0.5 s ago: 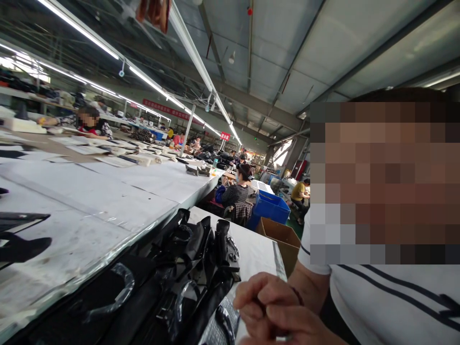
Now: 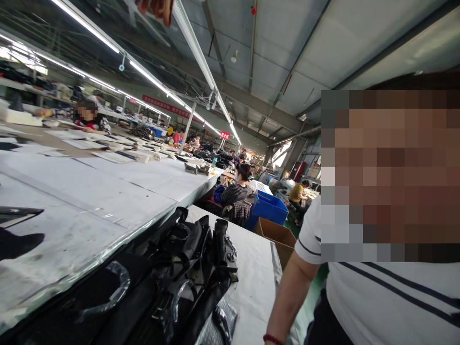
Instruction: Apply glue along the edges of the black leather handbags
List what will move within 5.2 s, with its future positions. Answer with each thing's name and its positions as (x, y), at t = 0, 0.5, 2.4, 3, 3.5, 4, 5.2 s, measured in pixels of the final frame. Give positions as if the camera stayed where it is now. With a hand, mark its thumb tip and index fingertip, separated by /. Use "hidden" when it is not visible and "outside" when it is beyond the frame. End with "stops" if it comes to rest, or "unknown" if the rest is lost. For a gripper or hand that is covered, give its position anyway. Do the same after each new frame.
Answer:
black leather handbag: hidden hidden (169, 271) outside hidden hidden hidden

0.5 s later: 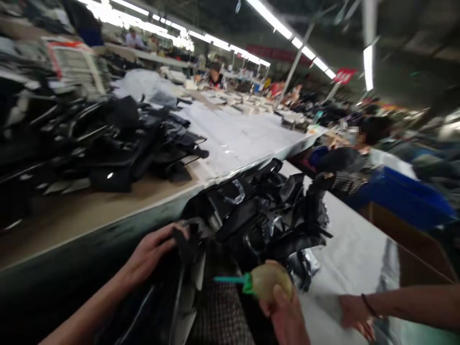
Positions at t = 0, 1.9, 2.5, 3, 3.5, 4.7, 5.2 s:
yellowish glue bottle with green nozzle: (270, 284) hidden hidden (286, 290) (259, 289) (253, 272) (253, 282)
black leather handbag: (165, 292) (292, 194) (206, 222) (161, 324) (154, 341) (154, 342) outside
left hand: (192, 229)/(192, 236) (359, 163)/(333, 166) (229, 191)/(219, 201) (187, 254)/(183, 263) (187, 267)/(185, 276) (184, 268)/(184, 278) (183, 270)/(183, 278)
right hand: (278, 278)/(270, 259) (396, 275)/(394, 292) (308, 215)/(299, 203) (292, 296)/(284, 270) (259, 288)/(262, 270) (244, 276)/(254, 249) (250, 278)/(256, 265)

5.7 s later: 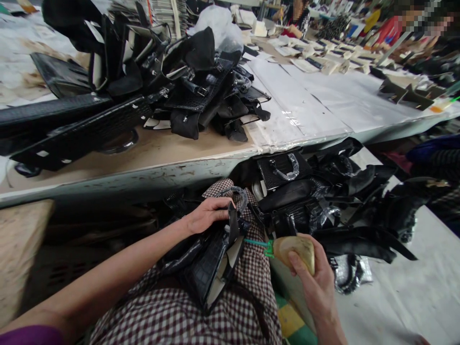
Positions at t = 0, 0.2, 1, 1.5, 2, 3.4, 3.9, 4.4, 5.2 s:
yellowish glue bottle with green nozzle: (293, 253) (290, 260) (292, 271) (287, 283) (295, 266) (286, 265) (304, 274) (301, 267) (295, 257)
black leather handbag: (206, 256) (205, 256) (209, 257) (208, 257) (210, 256) (209, 253) (213, 238) (218, 223) (199, 213)
right hand: (290, 251)/(298, 238) (289, 259)/(295, 244) (289, 273)/(298, 254) (286, 285)/(289, 261) (294, 266)/(299, 249) (286, 268)/(290, 249) (323, 274)/(295, 256) unknown

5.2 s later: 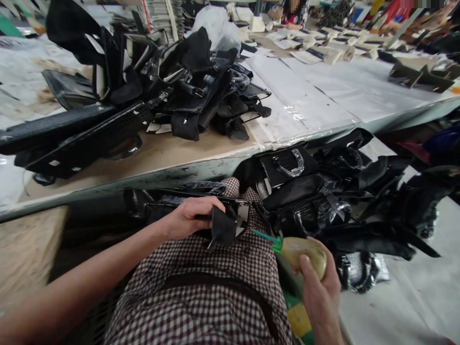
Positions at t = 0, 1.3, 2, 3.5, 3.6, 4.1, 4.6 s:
yellowish glue bottle with green nozzle: (303, 255) (289, 226) (292, 227) (286, 252) (285, 256) stops
black leather handbag: (201, 213) (196, 209) (196, 209) (190, 215) (190, 218) (193, 217) (194, 213)
left hand: (219, 226)/(222, 226) (212, 212)/(216, 214) (212, 212)/(215, 215) (205, 231)/(211, 233) (206, 236)/(211, 238) (208, 240)/(213, 241) (211, 235)/(214, 238)
right hand: (302, 256)/(309, 240) (284, 229)/(293, 212) (286, 230)/(298, 213) (285, 254)/(291, 237) (284, 257)/(289, 240) (285, 262)/(291, 246) (281, 261)/(295, 246)

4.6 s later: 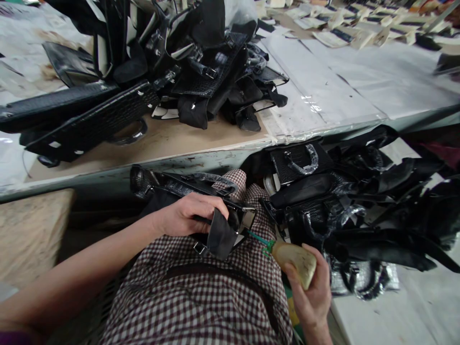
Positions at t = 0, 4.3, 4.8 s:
yellowish glue bottle with green nozzle: (294, 261) hidden (359, 282)
black leather handbag: (201, 209) (181, 186) (204, 236)
left hand: (219, 235)/(221, 237) (208, 129)/(203, 120) unknown

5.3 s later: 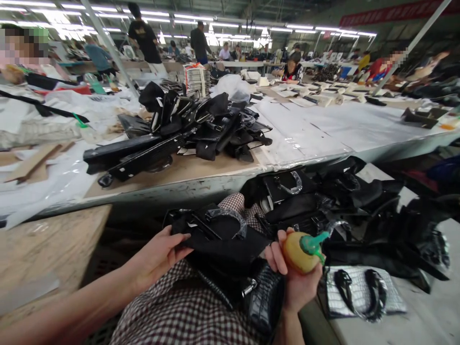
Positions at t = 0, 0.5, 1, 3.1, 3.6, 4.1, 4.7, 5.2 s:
yellowish glue bottle with green nozzle: (301, 252) (307, 242) (283, 207) hidden hidden (323, 270) (302, 256) (296, 242)
black leather handbag: (226, 261) (238, 248) (227, 233) hidden hidden (225, 218) (224, 224) (226, 225)
left hand: (188, 235)/(184, 226) (227, 265)/(233, 225) (241, 262)/(272, 265) unknown
right hand: (323, 259)/(292, 235) (327, 244)/(298, 225) (302, 202)/(276, 204) unknown

